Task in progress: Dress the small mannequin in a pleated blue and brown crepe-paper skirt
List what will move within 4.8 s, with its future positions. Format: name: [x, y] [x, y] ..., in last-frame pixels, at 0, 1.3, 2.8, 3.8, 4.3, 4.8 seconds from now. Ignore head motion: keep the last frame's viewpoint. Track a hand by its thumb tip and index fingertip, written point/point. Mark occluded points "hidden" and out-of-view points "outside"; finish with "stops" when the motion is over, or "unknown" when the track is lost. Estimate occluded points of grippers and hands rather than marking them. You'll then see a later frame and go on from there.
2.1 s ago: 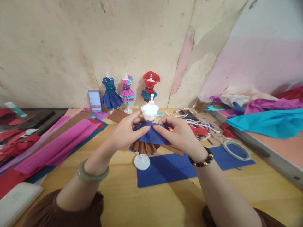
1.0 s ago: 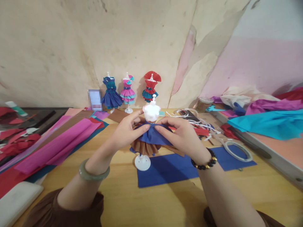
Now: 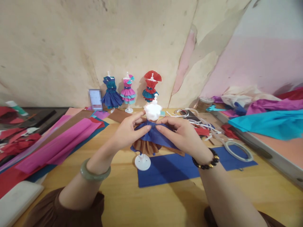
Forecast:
pleated blue crepe-paper strip: [154, 136] [154, 134] [152, 129] [151, 132] [154, 135] [155, 136]
left hand: [154, 127]/[150, 110] [155, 127]/[153, 112] [153, 121]/[150, 111] [154, 122]/[152, 110] [156, 127]/[157, 112] [156, 128]/[155, 113]
right hand: [157, 127]/[153, 128] [155, 126]/[157, 126] [154, 131]/[155, 120] [159, 122]/[157, 110] [157, 126]/[155, 117] [158, 130]/[161, 130]

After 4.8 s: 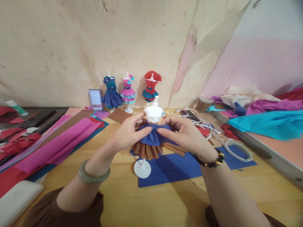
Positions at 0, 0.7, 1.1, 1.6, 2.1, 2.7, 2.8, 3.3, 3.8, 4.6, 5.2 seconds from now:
left hand: [155, 128]/[155, 113] [154, 128]/[153, 114] [158, 131]/[157, 114] [154, 132]/[157, 116] [152, 135]/[159, 118] [153, 135]/[159, 116] [153, 135]/[158, 115] [159, 127]/[156, 114] [156, 129]/[156, 114] stops
right hand: [158, 130]/[160, 130] [157, 132]/[155, 135] [158, 129]/[157, 134] [157, 130]/[157, 135] [154, 133]/[154, 136] [153, 129]/[156, 133] [152, 129]/[157, 132] [152, 129]/[160, 131] [154, 134]/[157, 131] [157, 133]/[155, 135] [155, 130]/[158, 133]

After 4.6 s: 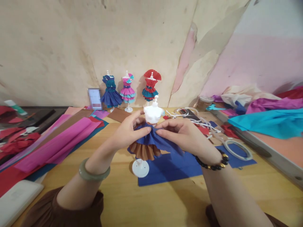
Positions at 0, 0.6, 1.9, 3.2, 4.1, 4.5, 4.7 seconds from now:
small white mannequin with brown pleated skirt: [150, 127] [151, 128] [153, 128] [164, 121] [168, 118] stops
pleated blue crepe-paper strip: [155, 138] [156, 138] [154, 136] [165, 126] [169, 124] [167, 126] [167, 128]
left hand: [155, 129]/[157, 111] [156, 130]/[157, 112] [150, 118]/[149, 102] [151, 128]/[155, 131] [153, 129]/[160, 128] [146, 125]/[157, 123] [149, 126]/[156, 127]
right hand: [157, 132]/[155, 134] [155, 129]/[158, 132] [154, 128]/[154, 124] [163, 114]/[162, 118] [168, 111]/[165, 113] [166, 113]/[163, 113] [166, 115]/[162, 114]

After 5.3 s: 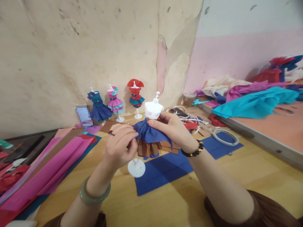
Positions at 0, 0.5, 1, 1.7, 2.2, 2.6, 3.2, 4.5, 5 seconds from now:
small white mannequin with brown pleated skirt: [149, 125] [149, 125] [149, 125] [149, 127] [141, 134] [140, 134] [135, 133] stops
pleated blue crepe-paper strip: [151, 133] [151, 133] [153, 133] [152, 135] [147, 145] [147, 144] [140, 140] stops
left hand: [132, 137]/[140, 136] [136, 131]/[138, 134] [141, 138]/[148, 136] [141, 141]/[147, 138] [146, 140]/[143, 128] [141, 138]/[142, 129] [137, 132]/[139, 127] [137, 136]/[138, 127] [139, 134]/[139, 127]
right hand: [148, 121]/[146, 120] [147, 122]/[146, 120] [146, 121]/[146, 121] [145, 122]/[145, 122] [139, 136]/[138, 132] [141, 132]/[140, 135] stops

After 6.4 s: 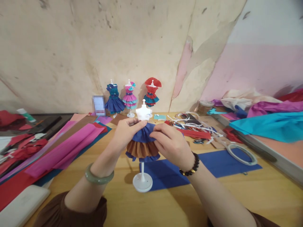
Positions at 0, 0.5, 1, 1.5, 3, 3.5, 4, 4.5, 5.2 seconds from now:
pleated blue crepe-paper strip: [145, 133] [145, 134] [152, 141] [152, 139] [157, 142] [157, 142] [156, 141] [156, 140] [153, 140]
left hand: [149, 122]/[145, 126] [149, 124]/[147, 126] [155, 130]/[155, 127] [154, 132]/[153, 129] [151, 136]/[152, 129] [152, 136]/[153, 129] [152, 136]/[153, 129] [151, 135]/[152, 129] [152, 129]/[150, 131]
right hand: [156, 134]/[149, 137] [149, 144]/[144, 144] [153, 133]/[150, 127] [155, 132]/[152, 129] [154, 134]/[151, 136] [155, 132]/[154, 136] stops

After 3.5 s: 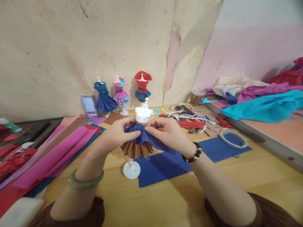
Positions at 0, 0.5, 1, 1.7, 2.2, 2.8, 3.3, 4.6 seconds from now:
left hand: [143, 133]/[145, 126] [143, 133]/[144, 125] [142, 132]/[143, 126] [143, 126]/[142, 128] [143, 130]/[143, 128] [141, 130]/[140, 128] [145, 132]/[145, 125] [146, 134]/[146, 128]
right hand: [146, 129]/[146, 132] [145, 128]/[146, 132] [144, 127]/[147, 131] [145, 129]/[147, 133] [145, 129]/[146, 133] [145, 132]/[145, 133] [141, 140]/[147, 135] [143, 130]/[142, 124]

